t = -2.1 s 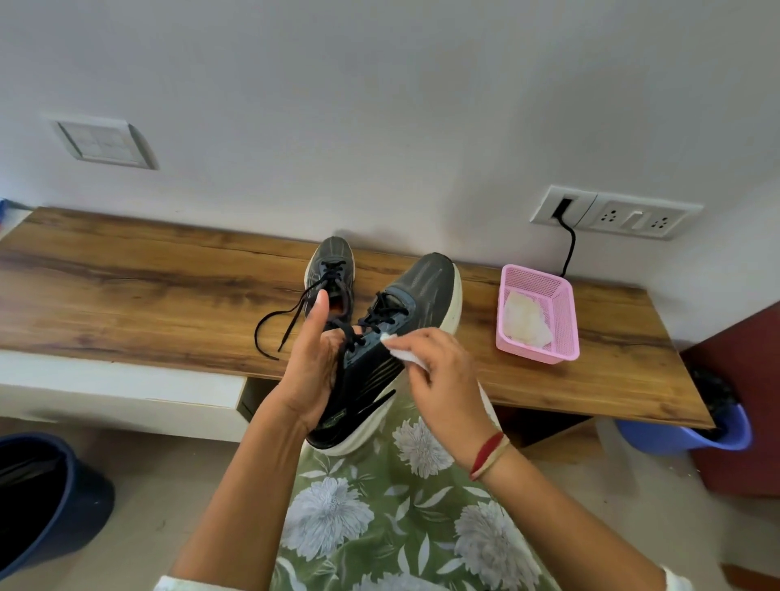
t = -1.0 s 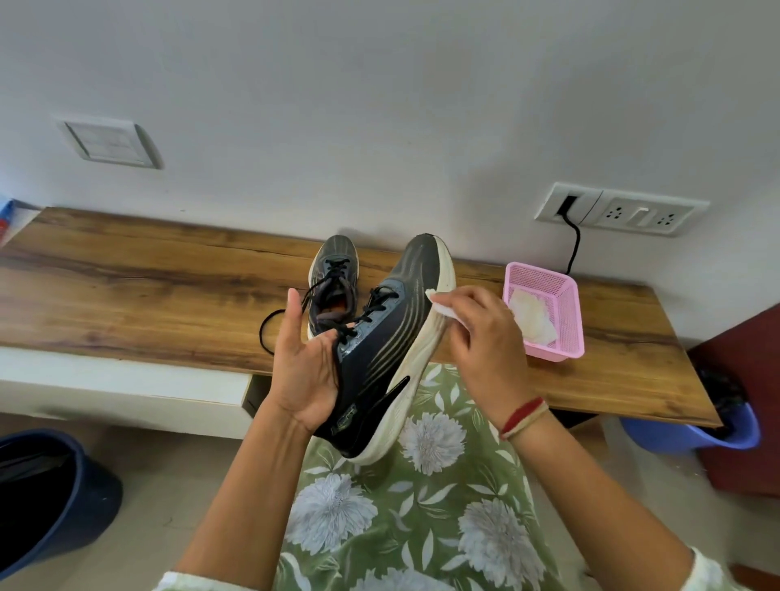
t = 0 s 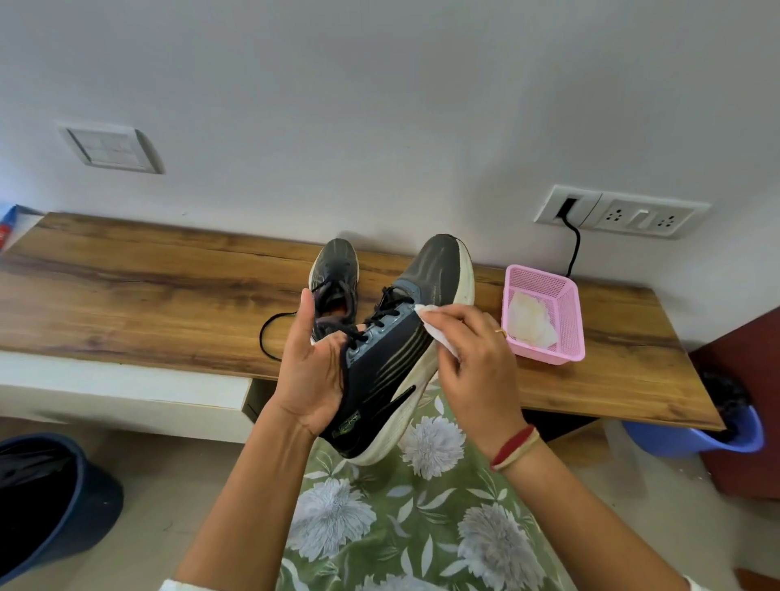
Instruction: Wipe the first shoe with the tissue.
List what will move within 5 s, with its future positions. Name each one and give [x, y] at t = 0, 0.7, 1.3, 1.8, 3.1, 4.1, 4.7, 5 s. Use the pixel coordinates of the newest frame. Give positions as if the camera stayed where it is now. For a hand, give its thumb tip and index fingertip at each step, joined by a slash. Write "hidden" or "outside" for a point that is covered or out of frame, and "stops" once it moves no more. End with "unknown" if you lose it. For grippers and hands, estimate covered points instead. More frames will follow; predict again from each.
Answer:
dark grey sneaker with cream sole: [391, 342] [374, 347] [378, 360] [379, 354] [373, 359] [374, 354] stops
crumpled white tissue: [435, 328] [463, 313] [452, 324] [453, 320] [441, 331] [466, 316] [461, 323] [460, 332]
left hand: [316, 290]/[398, 319] [381, 337]/[352, 361] [387, 334]/[360, 364] [383, 331]/[365, 359] [382, 343]/[348, 369] [399, 349]/[354, 379] [402, 350]/[359, 377] [389, 347]/[351, 376]
right hand: [442, 340]/[424, 308] [473, 324]/[458, 290] [451, 333]/[443, 303] [452, 324]/[445, 299] [440, 339]/[430, 317] [460, 317]/[455, 294] [462, 324]/[459, 308] [453, 314]/[453, 300]

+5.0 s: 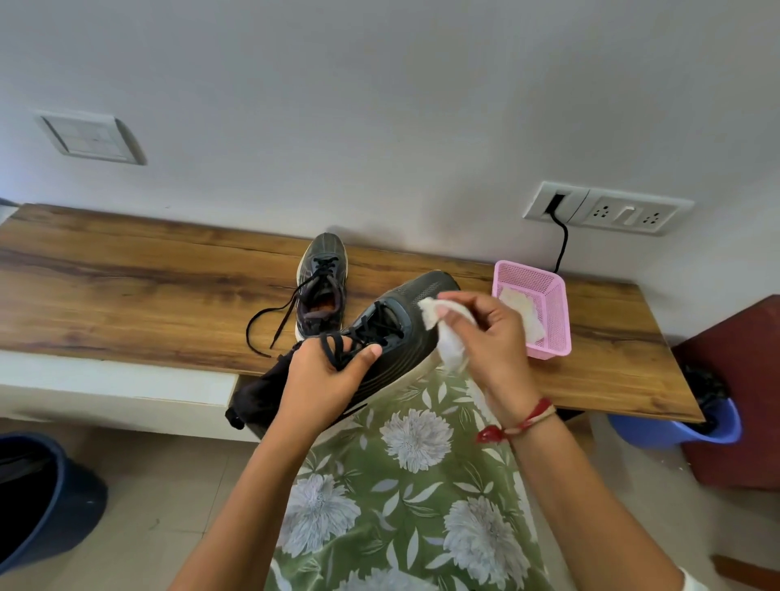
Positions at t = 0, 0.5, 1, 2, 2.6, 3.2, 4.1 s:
dark grey sneaker with cream sole: [358, 349] [361, 357] [360, 357] [364, 364] [368, 364] [351, 360] [383, 365]
crumpled white tissue: [447, 328] [434, 328] [445, 321] [460, 313] [467, 307] [460, 321] [441, 348]
left hand: [376, 343]/[337, 372] [391, 351]/[347, 377] [391, 348]/[350, 375] [391, 351]/[349, 375] [396, 349]/[355, 376] [370, 329]/[320, 354] [375, 306]/[338, 324]
right hand: [440, 310]/[439, 296] [428, 327]/[420, 322] [443, 324]/[452, 321] [453, 308]/[463, 310] [453, 301]/[462, 308] [426, 279]/[426, 276] [409, 350]/[390, 343]

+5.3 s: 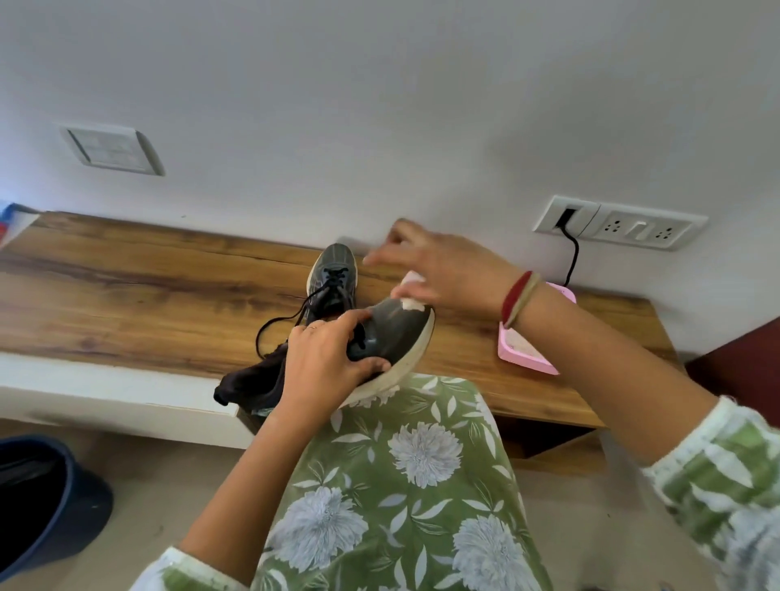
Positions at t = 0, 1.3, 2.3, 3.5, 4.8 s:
dark grey sneaker with cream sole: [341, 359] [352, 385] [359, 384] [358, 391] [363, 395]
crumpled white tissue: [411, 291] [432, 337] [431, 352] [450, 337] [443, 363]
left hand: [394, 359]/[368, 303] [405, 364]/[379, 320] [403, 372]/[397, 303] [423, 385]/[404, 349] [426, 391]/[407, 360]
right hand: [388, 292]/[365, 263] [443, 344]/[433, 329] [428, 349]/[425, 342] [449, 337]/[454, 336] [437, 363]/[440, 366]

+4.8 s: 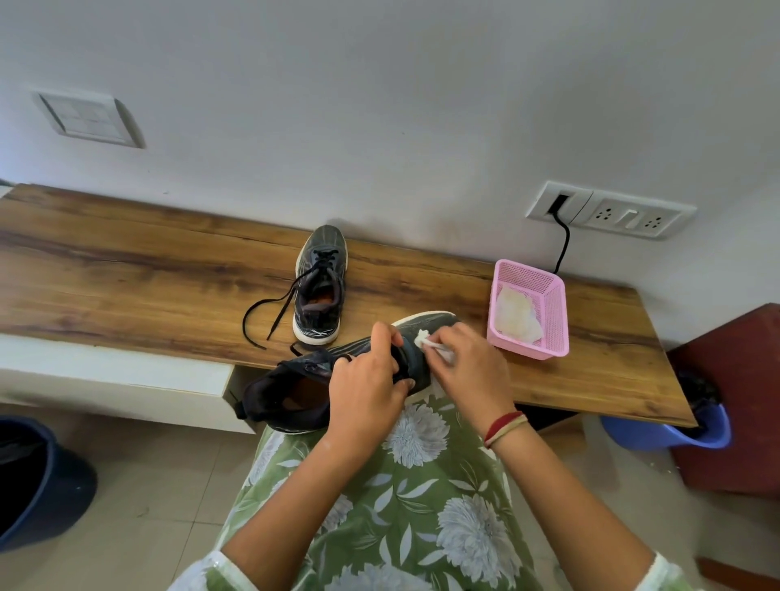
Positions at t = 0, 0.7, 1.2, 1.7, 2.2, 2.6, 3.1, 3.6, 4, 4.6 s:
dark grey sneaker with cream sole: [351, 375] [353, 374] [353, 376] [352, 373] [350, 375] [367, 377] [361, 375] [436, 320] [410, 352] [394, 353]
crumpled white tissue: [433, 345] [440, 342] [423, 348] [464, 330] [466, 339] [490, 356] [497, 359] [554, 351] [516, 349] [460, 369]
left hand: [415, 372]/[397, 341] [414, 373]/[396, 341] [409, 372]/[395, 342] [417, 375]/[396, 340] [414, 378]/[401, 353] [428, 383]/[386, 325] [391, 315]/[378, 326] [451, 270]/[453, 296] [411, 338]/[414, 350] [403, 351]/[378, 363]
right hand: [426, 345]/[430, 348] [427, 334]/[432, 335] [414, 345]/[419, 349] [453, 325]/[457, 331] [456, 335]/[460, 343] [475, 340]/[481, 346] [477, 327]/[478, 331] [549, 309]/[534, 301] [511, 321]/[499, 314] [446, 352]/[441, 348]

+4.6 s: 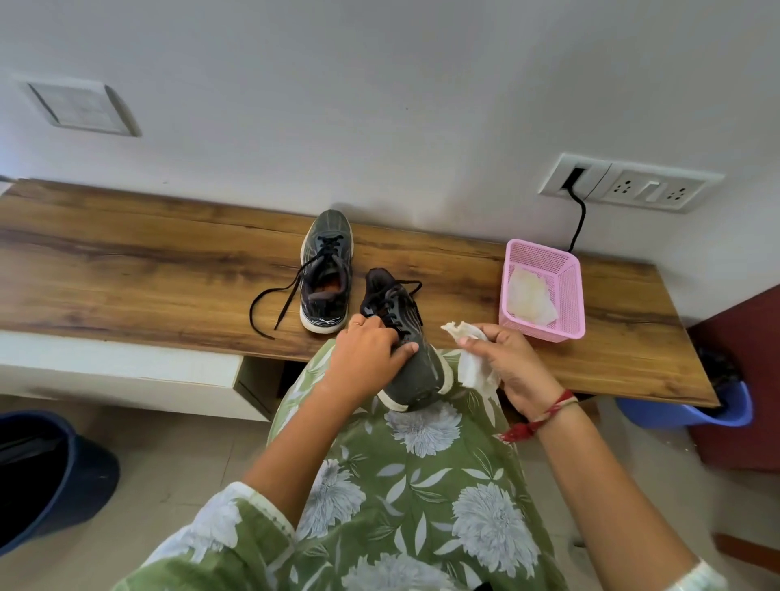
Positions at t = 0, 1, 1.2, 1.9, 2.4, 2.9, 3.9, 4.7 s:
dark grey sneaker with cream sole: [403, 341] [394, 324] [397, 326] [405, 337] [408, 337] [411, 338] [401, 331] [400, 332]
crumpled white tissue: [473, 357] [432, 322] [403, 325] [422, 367] [426, 353] [421, 351] [423, 350] [411, 356]
left hand: [413, 339]/[387, 351] [388, 326]/[394, 340] [393, 332]/[405, 340] [405, 339]/[413, 355] [404, 340]/[407, 359] [411, 345]/[413, 362] [400, 330]/[391, 356] [396, 330]/[388, 359]
right hand: [458, 339]/[452, 335] [425, 320]/[422, 313] [405, 317]/[398, 320] [421, 361]/[414, 365] [424, 350]/[414, 354] [425, 345]/[418, 349] [418, 349]/[407, 348] [417, 350]/[403, 351]

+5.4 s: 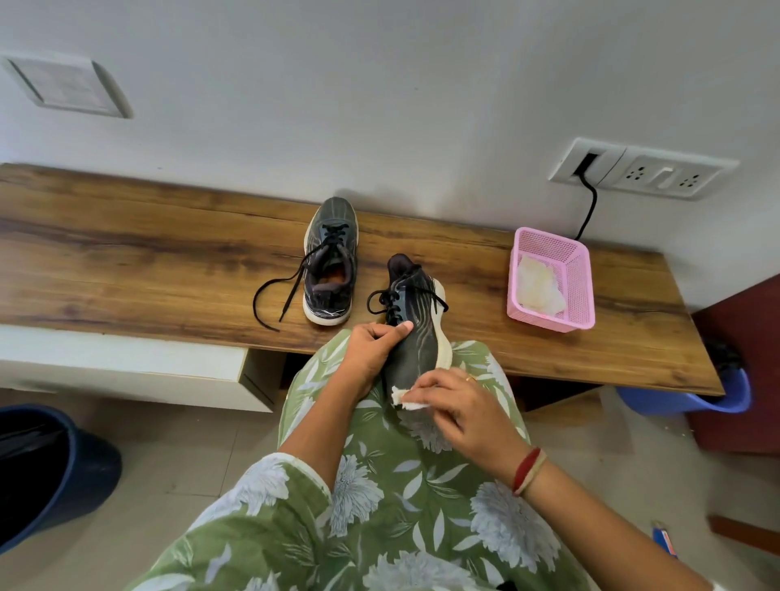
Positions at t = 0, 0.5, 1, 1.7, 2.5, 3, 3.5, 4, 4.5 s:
dark grey sneaker with cream sole: [414, 328] [417, 329] [412, 331] [414, 334] [420, 334] [418, 332] [416, 328] [422, 321] [439, 273]
crumpled white tissue: [408, 398] [406, 403] [413, 371] [427, 381] [414, 389] [443, 342] [480, 363] [473, 350] [511, 332]
left hand: [414, 324]/[396, 353] [413, 328]/[400, 354] [407, 325]/[399, 351] [416, 328]/[397, 350] [421, 339]/[405, 355] [416, 335]/[404, 352] [418, 340]/[406, 341] [434, 402]/[413, 329] [448, 398]/[426, 285]
right hand: [431, 401]/[402, 396] [426, 411]/[404, 407] [420, 371]/[405, 368] [428, 383]/[416, 375] [427, 383]/[418, 389] [448, 336]/[438, 337] [479, 330]/[467, 332] [472, 317]/[461, 317] [513, 303]/[504, 288]

